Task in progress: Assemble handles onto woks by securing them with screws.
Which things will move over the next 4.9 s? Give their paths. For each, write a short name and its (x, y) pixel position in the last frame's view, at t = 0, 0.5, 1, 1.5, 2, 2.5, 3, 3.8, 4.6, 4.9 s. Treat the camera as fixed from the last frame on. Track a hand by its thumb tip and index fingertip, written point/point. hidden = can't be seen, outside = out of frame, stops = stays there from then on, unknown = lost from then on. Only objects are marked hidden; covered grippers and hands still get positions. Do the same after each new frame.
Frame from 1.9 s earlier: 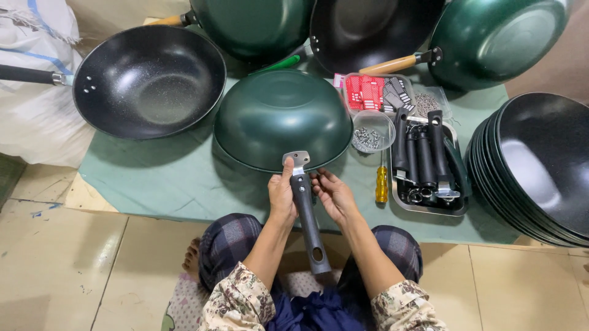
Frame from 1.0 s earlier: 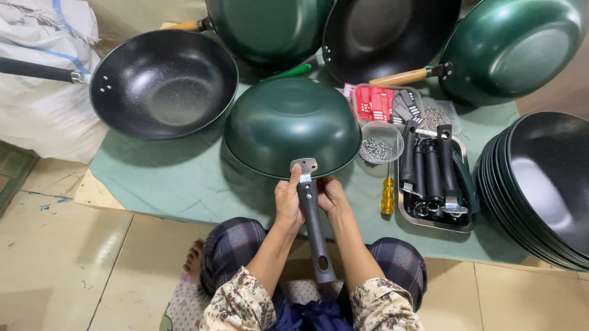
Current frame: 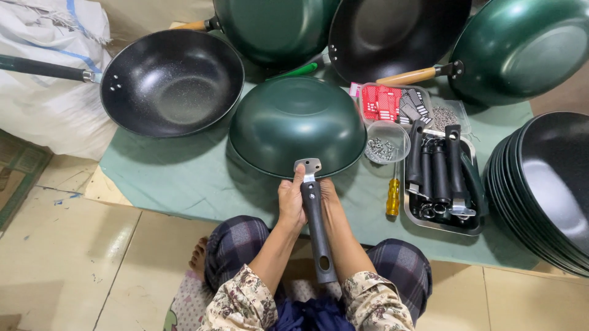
left hand: (300, 170)/(302, 178) (301, 169)/(303, 173) (301, 170)/(303, 172) (302, 171)/(303, 170) (303, 169)/(305, 172) (306, 169)/(306, 184) (306, 171)/(307, 185) (304, 175)/(304, 192) stops
right hand: (350, 184)/(345, 180) (368, 199)/(361, 195) (370, 202)/(362, 197) (333, 173)/(324, 169) (320, 161)/(313, 158) (338, 187)/(337, 185) (316, 179)/(318, 170) (315, 176)/(311, 169) stops

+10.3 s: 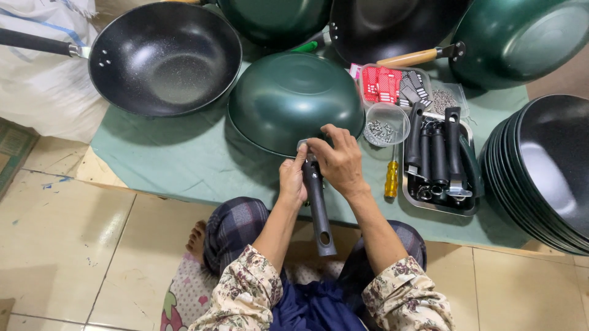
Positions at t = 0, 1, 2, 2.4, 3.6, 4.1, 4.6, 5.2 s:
left hand: (306, 146)/(306, 161) (306, 145)/(306, 162) (306, 147)/(307, 161) (306, 148)/(307, 161) (306, 149)/(306, 162) (305, 148)/(306, 162) (305, 150)/(307, 161) (300, 160)/(299, 159)
right hand: (313, 143)/(311, 141) (313, 144)/(310, 138) (312, 145)/(313, 141) (312, 144)/(313, 144) (312, 143)/(315, 144) (312, 144)/(314, 142) (310, 144)/(313, 145) (308, 154)/(312, 157)

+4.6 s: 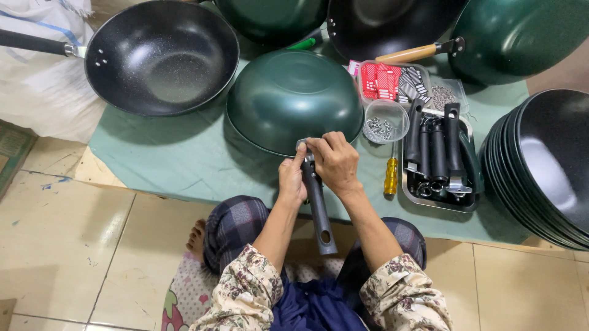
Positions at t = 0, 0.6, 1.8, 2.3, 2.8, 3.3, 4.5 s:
black handle with metal bracket: (318, 200) (313, 206) (324, 216) stops
left hand: (304, 147)/(306, 159) (299, 157)/(298, 157) (301, 167)/(279, 149) (364, 118)/(372, 115) (376, 109)/(372, 109) (371, 106)/(367, 100) (370, 106)/(367, 103)
right hand: (308, 141)/(311, 143) (307, 152)/(310, 154) (306, 159)/(310, 157) (373, 121)/(372, 121) (386, 122)/(380, 123) (378, 123)/(374, 125) (377, 121)/(375, 123)

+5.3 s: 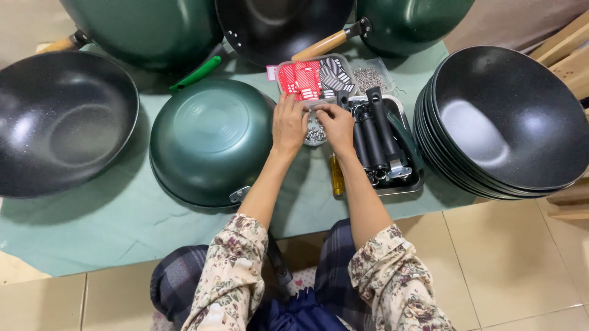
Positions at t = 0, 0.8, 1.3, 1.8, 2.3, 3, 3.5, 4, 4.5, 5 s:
black handle with metal bracket: (275, 256) (275, 256) (275, 256) (275, 256) (265, 241) (257, 245) (245, 265) (246, 260) (244, 259) (242, 256)
small silver screw: hidden (254, 165) (257, 177) (260, 174) (266, 179) (265, 204) (278, 188) hidden hidden hidden
left hand: (307, 115)/(304, 110) (254, 171)/(252, 166) (244, 204)/(238, 205) (246, 202)/(242, 200) (239, 191)/(229, 195) (235, 180)/(239, 185) (227, 185)/(236, 213) (228, 184)/(232, 209) (229, 183)/(235, 201) (223, 185)/(227, 202)
right hand: (317, 111)/(315, 107) (253, 164)/(255, 157) (256, 178)/(256, 173) (261, 174)/(260, 169) (269, 178)/(266, 175) (268, 200)/(262, 199) (280, 185)/(274, 182) (268, 181)/(266, 179) (261, 176)/(262, 176) (251, 172)/(249, 160)

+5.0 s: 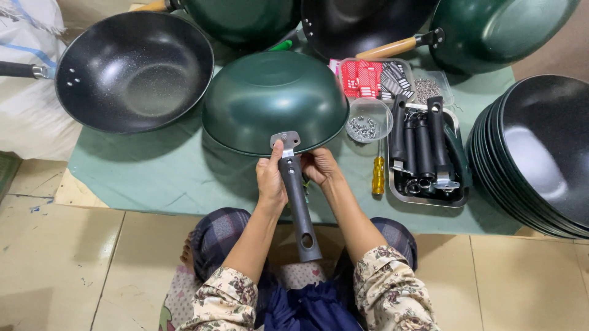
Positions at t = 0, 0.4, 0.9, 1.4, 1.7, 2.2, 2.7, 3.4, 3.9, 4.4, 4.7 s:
left hand: (281, 144)/(282, 160) (280, 145)/(280, 163) (280, 144)/(281, 162) (280, 146)/(282, 164) (280, 144)/(282, 164) (279, 146)/(282, 162) (286, 144)/(288, 157) (283, 143)/(286, 153) (287, 138)/(291, 151) (293, 139)/(295, 153) (293, 144)/(295, 158)
right hand: (299, 145)/(298, 134) (295, 148)/(295, 133) (292, 150)/(293, 133) (293, 147)/(293, 133) (294, 148)/(293, 133) (298, 152)/(297, 138) (302, 157)/(303, 151) (306, 161)/(305, 155) (324, 148)/(325, 142) (320, 144)/(315, 131) (313, 146)/(309, 137)

